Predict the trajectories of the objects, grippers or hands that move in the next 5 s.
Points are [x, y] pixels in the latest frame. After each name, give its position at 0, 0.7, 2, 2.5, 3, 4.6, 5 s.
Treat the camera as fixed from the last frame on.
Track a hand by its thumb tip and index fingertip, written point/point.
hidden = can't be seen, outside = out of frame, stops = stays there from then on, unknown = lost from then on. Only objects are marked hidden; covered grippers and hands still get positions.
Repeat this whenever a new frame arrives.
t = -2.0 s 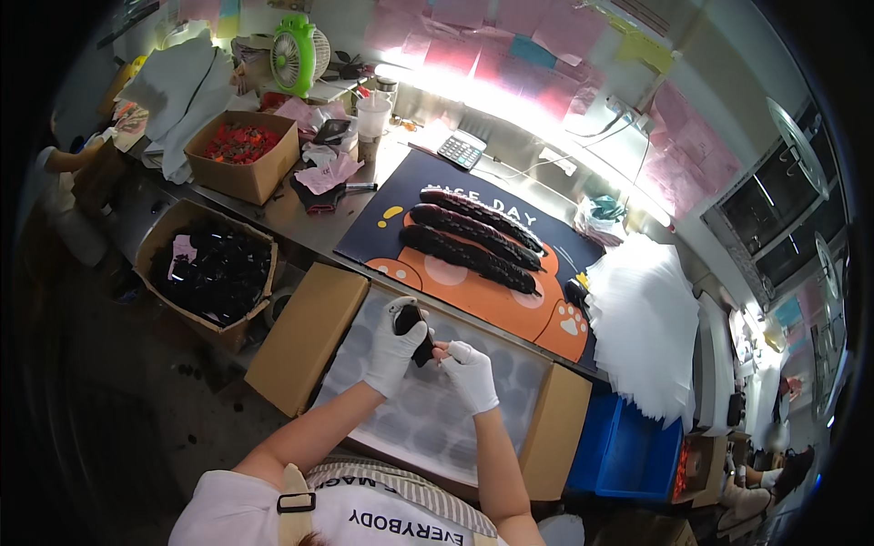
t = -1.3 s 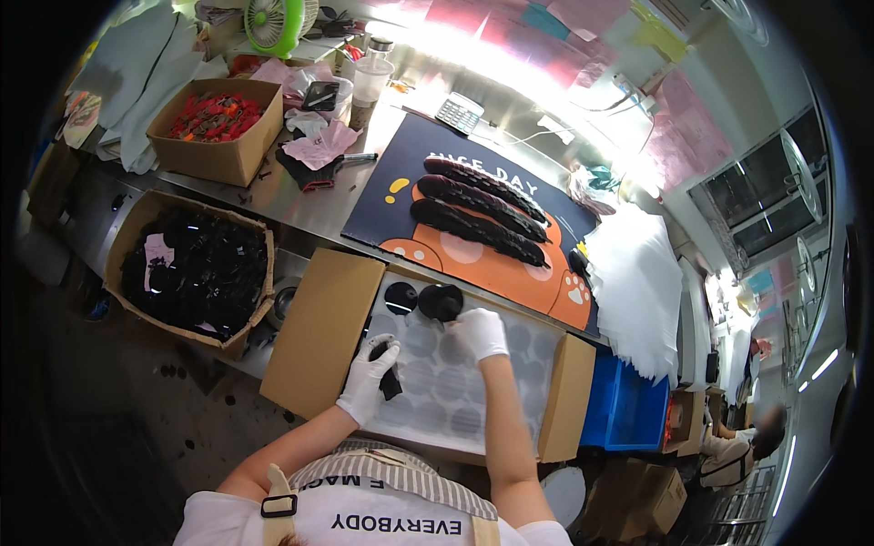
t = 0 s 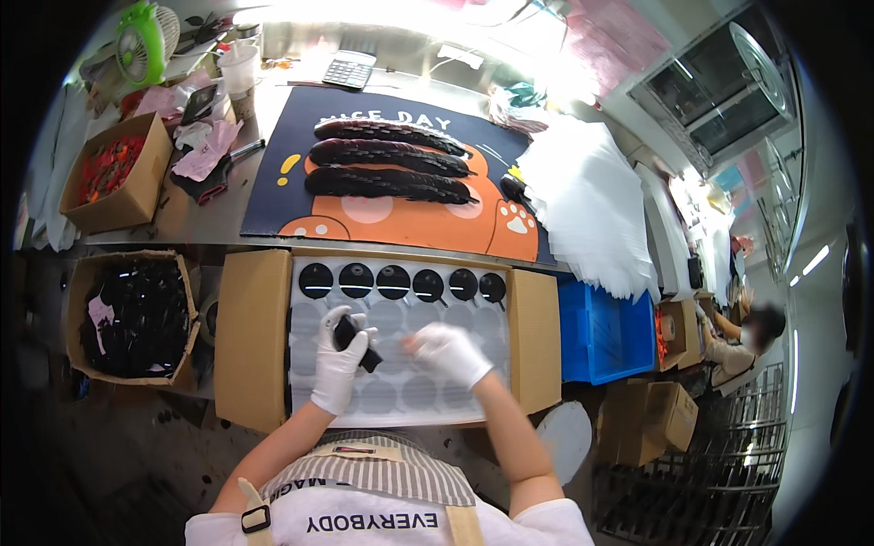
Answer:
stack of dark round lenses: [354, 341] [320, 393] [330, 376] [270, 371] [304, 374] [331, 393] [318, 404]
left hand: [364, 337]/[349, 311] [306, 371]/[321, 358] [346, 371]/[337, 359] [230, 335]/[252, 328] [290, 345]/[301, 343] [357, 394]/[339, 382] [266, 343]/[248, 319]
right hand: [415, 345]/[408, 339] [341, 343]/[352, 344] [355, 401]/[354, 397] [344, 381]/[356, 380] [493, 373]/[500, 376] [346, 416]/[346, 412] [341, 422]/[351, 420]

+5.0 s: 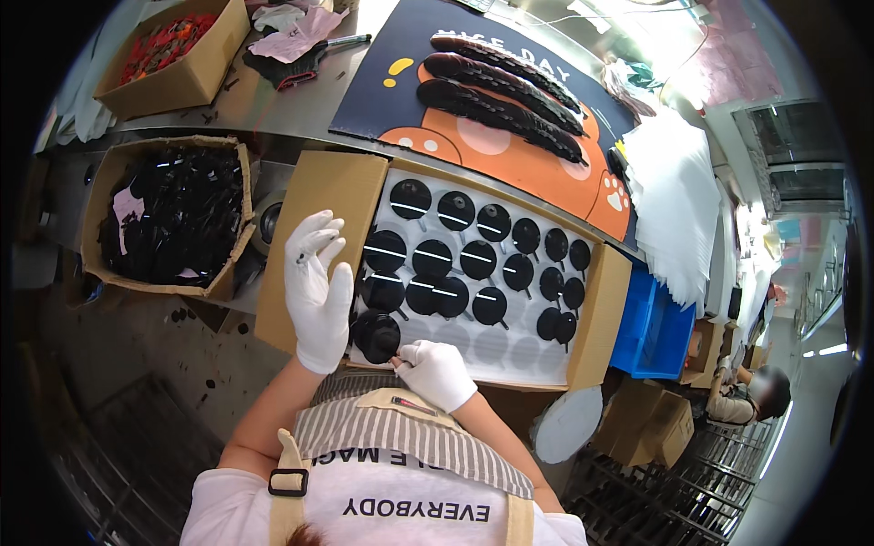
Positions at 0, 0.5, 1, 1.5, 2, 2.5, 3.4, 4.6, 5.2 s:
white foam sheet: hidden hidden hidden hidden hidden hidden [649, 199] [479, 284] [466, 279]
left hand: [350, 266]/[333, 233] [412, 347]/[423, 328] [433, 346]/[440, 331] [468, 350]/[479, 335] [440, 304]/[449, 290] [414, 306]/[424, 293] [458, 304]/[466, 287] [442, 327]/[460, 277] [465, 353]/[482, 313]
right hand: [398, 360]/[408, 359] [527, 375]/[533, 381] [537, 341]/[555, 313] [519, 326]/[540, 301] [500, 339]/[511, 327] [524, 322]/[529, 308] [623, 229]/[619, 227] [511, 308]/[513, 288] [526, 354]/[530, 357]

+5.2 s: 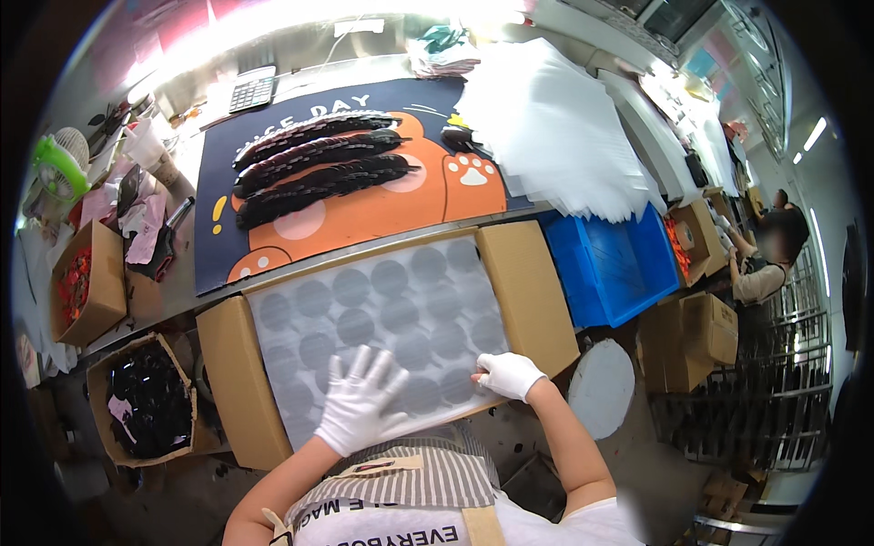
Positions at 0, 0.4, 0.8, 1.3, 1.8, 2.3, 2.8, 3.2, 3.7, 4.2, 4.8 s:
stack of dark round lenses: [325, 187] [325, 187] [308, 196] [247, 231] [289, 324] [309, 387] [302, 383] [319, 361] [311, 409] [318, 420] [329, 391]
left hand: [402, 410]/[397, 367] [305, 252]/[279, 212] [293, 238]/[248, 202] [241, 251]/[211, 237] [281, 317]/[266, 298] [298, 368]/[298, 349] [290, 363]/[290, 347] [319, 351]/[299, 327] [294, 391]/[301, 381] [307, 401]/[310, 386] [339, 384]/[325, 372]
right hand: [474, 377]/[485, 375] [435, 192]/[426, 167] [356, 195]/[357, 164] [257, 197]/[264, 206] [317, 320]/[322, 322] [328, 357]/[339, 354] [431, 276]/[444, 276] [399, 332]/[401, 329] [339, 382]/[346, 376] [450, 322]/[463, 320] [360, 412]/[361, 407]

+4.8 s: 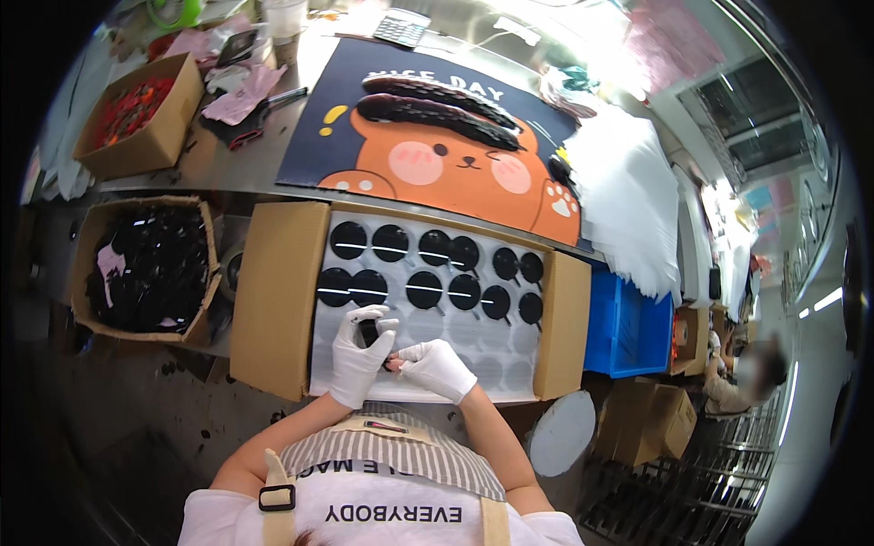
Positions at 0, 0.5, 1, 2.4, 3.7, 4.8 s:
stack of dark round lenses: [371, 334] [284, 310] [342, 334] [379, 345] hidden hidden
left hand: [386, 332]/[378, 314] [270, 290]/[280, 279] [360, 340]/[355, 311] [399, 340]/[392, 337] [421, 376]/[428, 363] [452, 298]/[445, 256]
right hand: [390, 366]/[389, 361] [376, 351]/[388, 351] [524, 361]/[527, 364] [390, 380]/[390, 374] [517, 385]/[522, 388] [502, 348]/[505, 345]

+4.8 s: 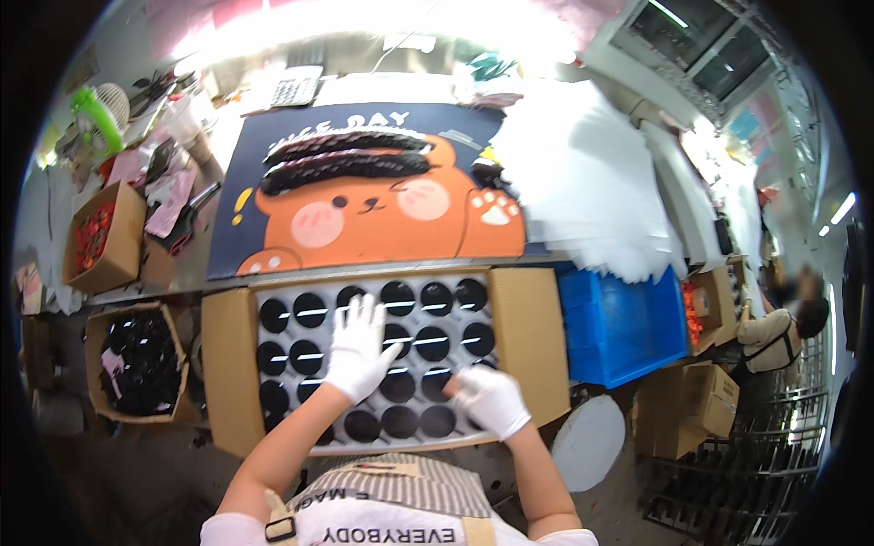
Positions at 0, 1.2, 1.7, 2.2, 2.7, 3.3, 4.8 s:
stack of dark round lenses: [345, 168] [345, 168] [345, 168] [345, 168] [348, 169] [273, 187] [285, 370]
white foam sheet: hidden [395, 362] [382, 367] stops
left hand: [395, 346]/[378, 305] [290, 365]/[268, 328] [274, 366]/[259, 326] [336, 364]/[303, 323] [295, 207]/[261, 178] [271, 200]/[252, 178] [286, 348]/[288, 333]
right hand: [455, 390]/[461, 386] [442, 381]/[452, 362] [399, 339]/[401, 298] [397, 335]/[399, 297] [438, 162]/[436, 155] [275, 167]/[281, 163] [445, 310]/[456, 310]

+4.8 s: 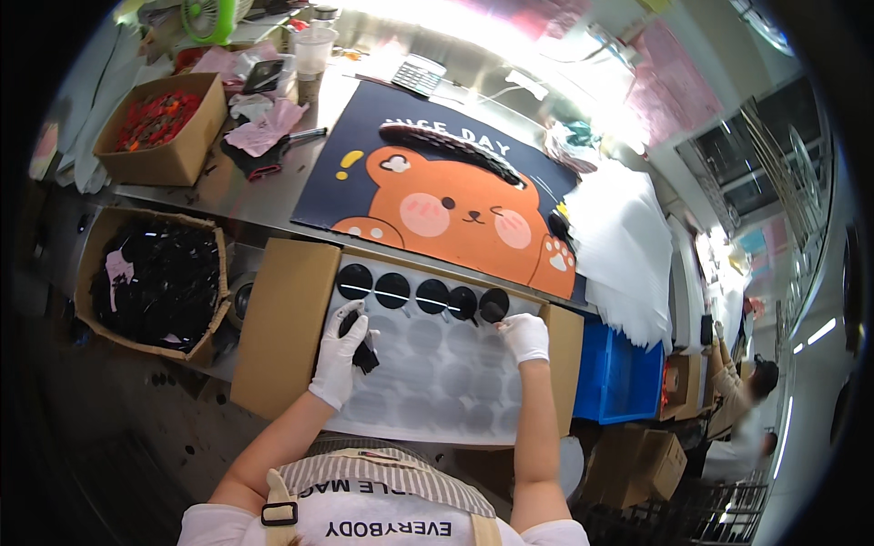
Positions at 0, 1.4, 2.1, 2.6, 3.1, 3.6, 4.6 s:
stack of dark round lenses: [358, 341] [336, 392] [357, 373] [406, 367] [380, 371] [311, 346] [389, 379]
left hand: [364, 320]/[363, 305] [336, 376]/[342, 358] [357, 352]/[363, 334] [416, 361]/[412, 336] [394, 371]/[392, 351] [294, 322]/[312, 314] [398, 377]/[392, 362]
right hand: [494, 324]/[501, 327] [375, 348]/[383, 353] [441, 354]/[450, 353] [449, 378]/[449, 379] [391, 406]/[392, 400] [378, 395]/[384, 394] [430, 414]/[430, 401]

